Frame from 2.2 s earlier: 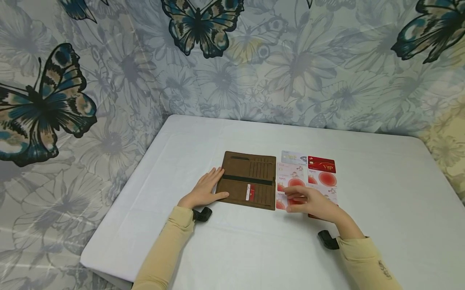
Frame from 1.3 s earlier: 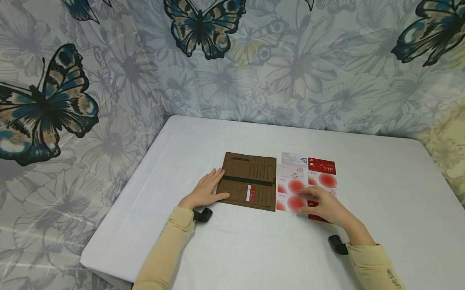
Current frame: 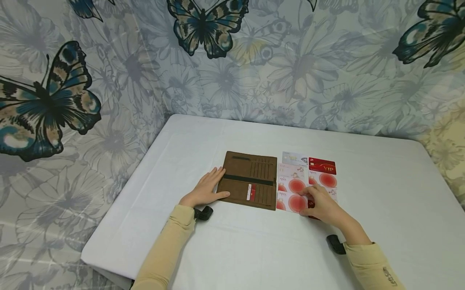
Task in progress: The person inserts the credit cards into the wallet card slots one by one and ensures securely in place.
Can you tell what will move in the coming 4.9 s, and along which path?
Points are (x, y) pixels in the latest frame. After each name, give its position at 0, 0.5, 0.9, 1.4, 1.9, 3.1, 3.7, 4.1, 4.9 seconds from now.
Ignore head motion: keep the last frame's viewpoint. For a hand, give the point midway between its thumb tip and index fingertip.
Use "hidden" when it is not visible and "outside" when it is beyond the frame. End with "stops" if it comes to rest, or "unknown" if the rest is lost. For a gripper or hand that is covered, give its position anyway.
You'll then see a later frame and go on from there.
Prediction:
white and pink card with red circles: (293, 202) (294, 201) (295, 195) (281, 188) (272, 188) (269, 194) stops
right hand: (306, 204) (309, 202) (311, 195) (298, 188) (288, 188) (285, 193) (283, 195) (281, 193) (278, 192)

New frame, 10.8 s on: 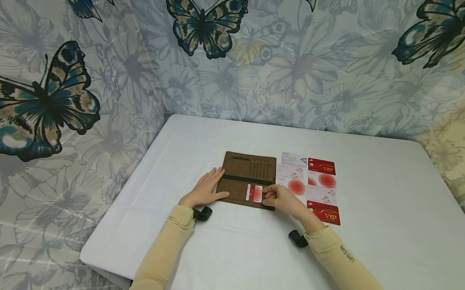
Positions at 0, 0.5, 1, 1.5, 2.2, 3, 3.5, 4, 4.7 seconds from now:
right hand: (269, 199) (268, 201) (267, 203) (266, 203) (264, 204) (275, 205) (306, 205) (337, 204) (342, 214)

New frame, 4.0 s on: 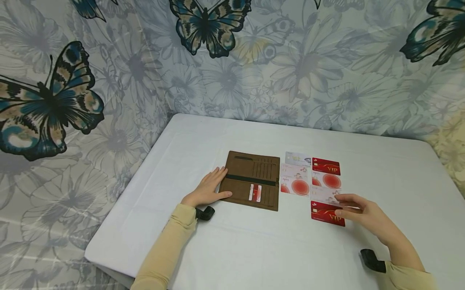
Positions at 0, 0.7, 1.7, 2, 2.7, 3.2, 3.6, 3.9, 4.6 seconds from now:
red VIP card: (328, 213) (328, 213) (328, 213) (328, 215) (330, 216) (326, 212) (317, 199) (305, 196) (282, 191)
right hand: (342, 205) (347, 215) (348, 216) (347, 218) (350, 218) (348, 212) (339, 198) (325, 195) (302, 192)

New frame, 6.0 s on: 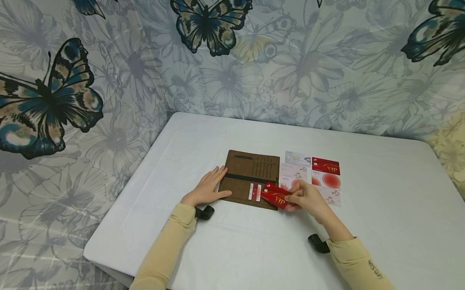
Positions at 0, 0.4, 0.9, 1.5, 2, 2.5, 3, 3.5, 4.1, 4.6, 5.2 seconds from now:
red VIP card: (277, 197) (276, 198) (274, 195) (272, 195) (271, 195) (270, 195) (270, 196) (270, 195) stops
right hand: (295, 196) (294, 195) (290, 192) (284, 193) (283, 192) (284, 193) (288, 200) (286, 202) (284, 198) (282, 198) (280, 200)

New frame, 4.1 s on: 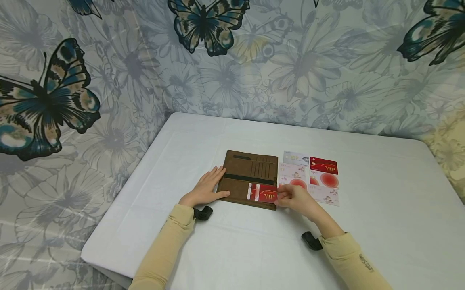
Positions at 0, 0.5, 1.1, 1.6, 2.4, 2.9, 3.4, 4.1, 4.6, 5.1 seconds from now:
right hand: (282, 198) (280, 198) (278, 199) (277, 201) (274, 203) (274, 204) (273, 204) (272, 206) stops

